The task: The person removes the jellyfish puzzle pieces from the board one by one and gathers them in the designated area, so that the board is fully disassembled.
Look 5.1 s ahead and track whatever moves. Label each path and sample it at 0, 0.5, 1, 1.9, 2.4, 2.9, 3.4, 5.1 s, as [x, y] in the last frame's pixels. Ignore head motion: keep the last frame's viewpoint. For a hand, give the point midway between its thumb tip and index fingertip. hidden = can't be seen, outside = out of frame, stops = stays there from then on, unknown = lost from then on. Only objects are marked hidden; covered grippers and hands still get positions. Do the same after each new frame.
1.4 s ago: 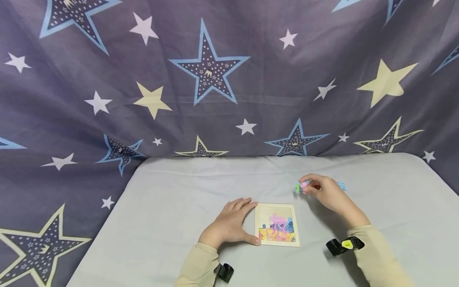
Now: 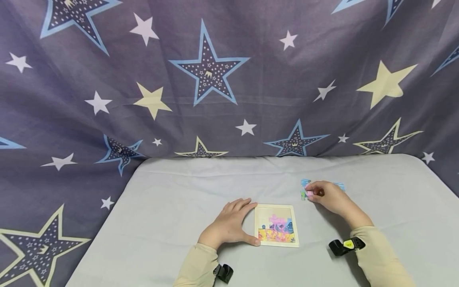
right hand: [301, 194] [293, 190] [279, 202] [268, 220] [267, 224] [268, 223] [268, 223] [270, 218]

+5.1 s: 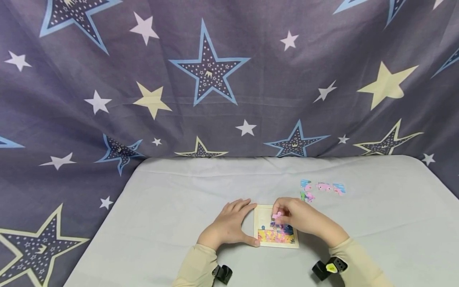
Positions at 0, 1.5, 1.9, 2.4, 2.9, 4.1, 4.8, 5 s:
pink and purple puzzle piece: [277, 219] [322, 197] [323, 198] [323, 198] hidden [324, 199] stops
right hand: [270, 219] [314, 191] [318, 192] [314, 191] [292, 199] [278, 226] stops

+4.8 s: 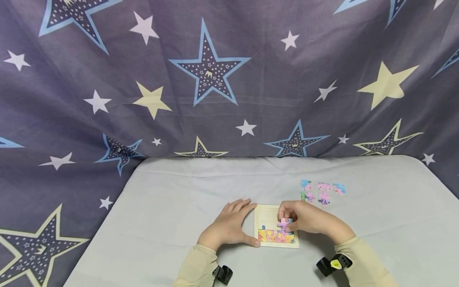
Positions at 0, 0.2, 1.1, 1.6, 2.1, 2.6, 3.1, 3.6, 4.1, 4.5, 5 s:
pink and blue puzzle piece: [285, 225] [286, 223] [297, 210] [311, 202] [325, 197] [339, 197] stops
right hand: [277, 225] [276, 223] [288, 212] [302, 203] [316, 198] [329, 198] [333, 199] [332, 198] [332, 196] [315, 194] [287, 204]

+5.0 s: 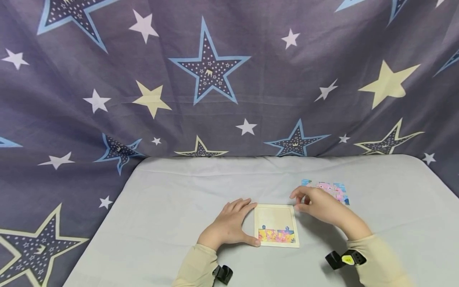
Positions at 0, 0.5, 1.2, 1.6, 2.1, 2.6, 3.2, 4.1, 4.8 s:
yellow corner puzzle piece with blue tab: [263, 234] [263, 234] [264, 234] [264, 234] [265, 233] [267, 232] [273, 227] [307, 207] [308, 207]
right hand: [287, 203] [267, 217] [258, 232] [259, 233] [260, 233] [261, 229] [268, 221] [299, 203] [301, 201]

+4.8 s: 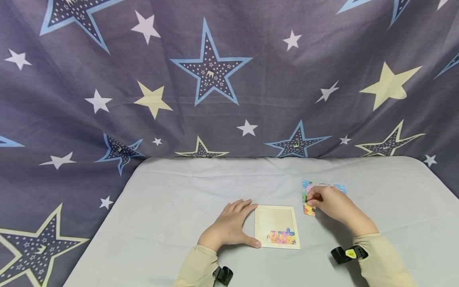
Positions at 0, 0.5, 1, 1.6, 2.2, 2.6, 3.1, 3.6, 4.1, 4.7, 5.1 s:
orange and pink puzzle piece: [276, 237] [276, 237] [276, 237] [276, 237] [275, 237] [276, 237] [276, 235] [277, 230] [293, 216] [317, 209] [324, 211]
right hand: [302, 203] [300, 201] [284, 207] [268, 228] [269, 237] [268, 238] [269, 235] [270, 229] [286, 217] [308, 205] [317, 206]

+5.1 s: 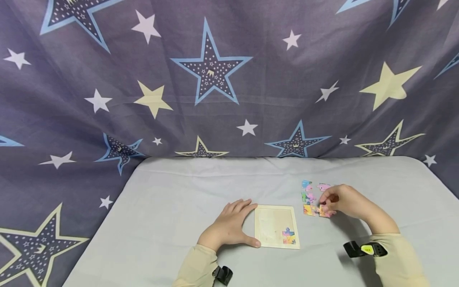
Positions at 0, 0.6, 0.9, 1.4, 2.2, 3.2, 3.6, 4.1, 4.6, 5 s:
yellow, pink and blue corner puzzle piece: [288, 237] [288, 237] [288, 237] [288, 237] [288, 237] [289, 235] [288, 233] [305, 217] [323, 208] [333, 207]
right hand: [317, 206] [316, 207] [314, 206] [297, 211] [282, 232] [283, 238] [280, 232] [296, 217] [315, 207] [327, 205]

